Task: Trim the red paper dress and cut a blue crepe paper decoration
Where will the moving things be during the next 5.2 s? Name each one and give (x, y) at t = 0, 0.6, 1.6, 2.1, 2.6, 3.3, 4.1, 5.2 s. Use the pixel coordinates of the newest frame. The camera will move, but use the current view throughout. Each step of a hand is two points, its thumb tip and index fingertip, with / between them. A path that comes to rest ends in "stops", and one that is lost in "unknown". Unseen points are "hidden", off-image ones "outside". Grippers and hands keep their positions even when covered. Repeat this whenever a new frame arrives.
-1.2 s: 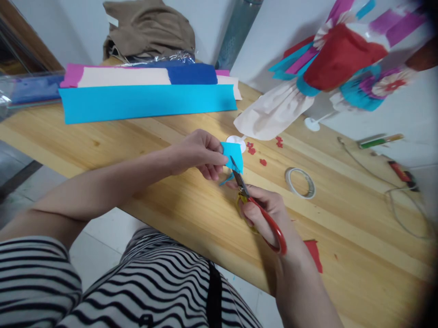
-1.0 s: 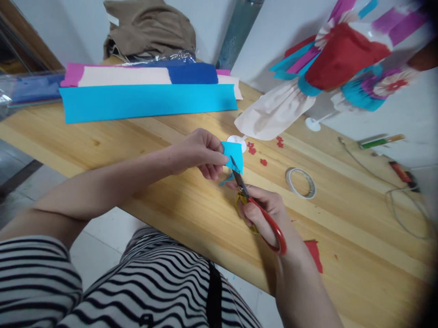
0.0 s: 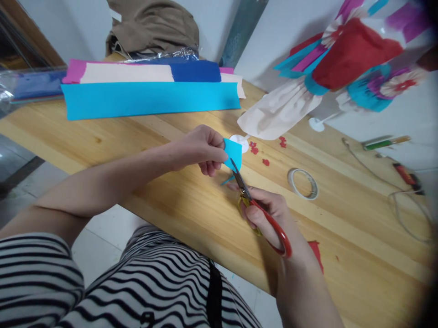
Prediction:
left hand: (222, 160)/(219, 166) (223, 161)/(221, 167) (228, 162)/(224, 168) (228, 165)/(222, 168) stops
right hand: (242, 208)/(226, 199) (239, 204)/(224, 195) (239, 203)/(223, 190) stops

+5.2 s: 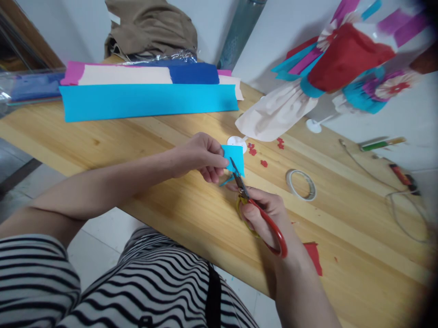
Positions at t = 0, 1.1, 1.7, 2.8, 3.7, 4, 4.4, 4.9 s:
left hand: (228, 167)/(222, 172) (229, 164)/(223, 172) (226, 161)/(221, 168) stops

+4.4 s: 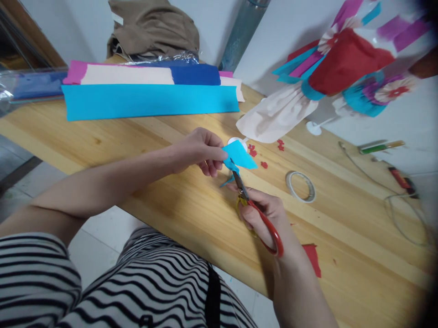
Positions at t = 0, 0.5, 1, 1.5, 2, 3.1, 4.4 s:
small blue crepe paper piece: (238, 155) (239, 154) (236, 154) (236, 158) (234, 160) (235, 194) (244, 185)
scissors with red and yellow handles: (250, 208) (250, 208) (251, 206) (253, 204) (252, 201) (261, 200) (270, 194)
left hand: (227, 158)/(223, 165) (226, 161)/(223, 167) (226, 164)/(222, 168) (225, 168)/(222, 170) (229, 169)/(223, 172) (226, 198)/(224, 203) (241, 190)/(230, 188)
right hand: (239, 203)/(225, 192) (241, 206)/(224, 191) (237, 207)/(224, 188) (239, 203)/(225, 185) (243, 199)/(224, 186) (231, 197)/(238, 179) (245, 187)/(250, 173)

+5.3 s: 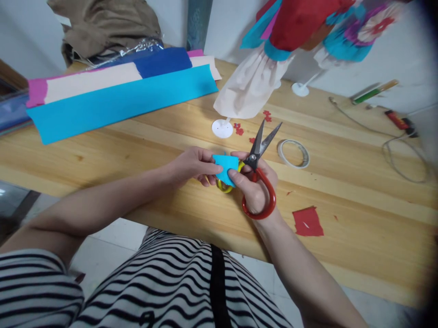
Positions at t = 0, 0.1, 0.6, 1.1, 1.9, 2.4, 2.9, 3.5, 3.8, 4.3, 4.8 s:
small blue crepe paper piece: (227, 169) (226, 169) (225, 169) (225, 170) (224, 169) (227, 167) (226, 165) (212, 134) (215, 138) stops
scissors with red and yellow handles: (252, 172) (251, 172) (252, 171) (251, 172) (250, 171) (255, 172) (254, 173) (251, 192) (248, 190) stops
left hand: (224, 173)/(220, 175) (223, 172)/(218, 175) (225, 174)/(215, 178) (227, 165)/(222, 172) (225, 172)/(221, 175) (224, 177)/(217, 180) (221, 170)/(214, 174) (212, 139)/(198, 149) (214, 146)/(200, 154) stops
right hand: (226, 171)/(232, 160) (226, 171)/(231, 159) (227, 171)/(233, 157) (226, 173)/(231, 158) (226, 173)/(231, 158) (229, 170)/(234, 158) (236, 169)/(235, 158) (246, 203)/(220, 179) (239, 199)/(219, 179) (236, 195)/(218, 179) (233, 192)/(218, 184)

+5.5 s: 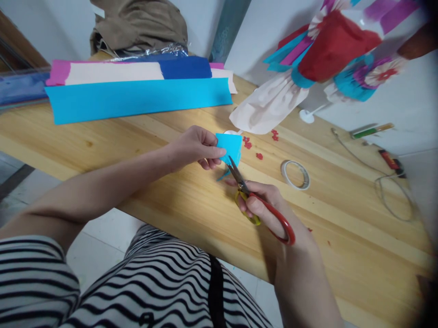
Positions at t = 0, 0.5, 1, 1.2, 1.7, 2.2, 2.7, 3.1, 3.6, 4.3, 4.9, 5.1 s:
right hand: (245, 198)/(223, 193) (237, 199)/(225, 197) (237, 200)/(223, 195) (237, 200)/(223, 196) (237, 205)/(224, 198) (235, 208)/(224, 196) (235, 213)/(229, 189) (236, 211)/(227, 192) (238, 207)/(227, 198) (242, 204)/(226, 199) (235, 209)/(227, 198) (238, 209)/(227, 202)

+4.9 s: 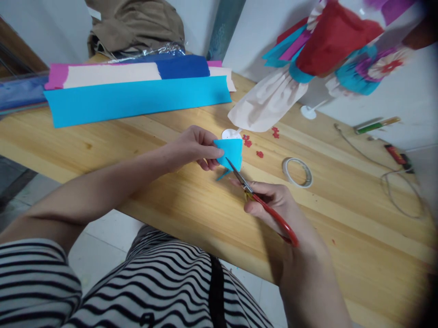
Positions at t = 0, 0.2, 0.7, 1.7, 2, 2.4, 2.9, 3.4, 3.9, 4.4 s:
right hand: (234, 209)/(226, 198) (236, 209)/(227, 202) (237, 207)/(225, 195) (234, 209)/(228, 198) (236, 207)/(226, 194) (233, 207)/(223, 193) (227, 209)/(224, 197) (228, 207)/(223, 189) (229, 207)/(223, 194) (231, 205)/(220, 192)

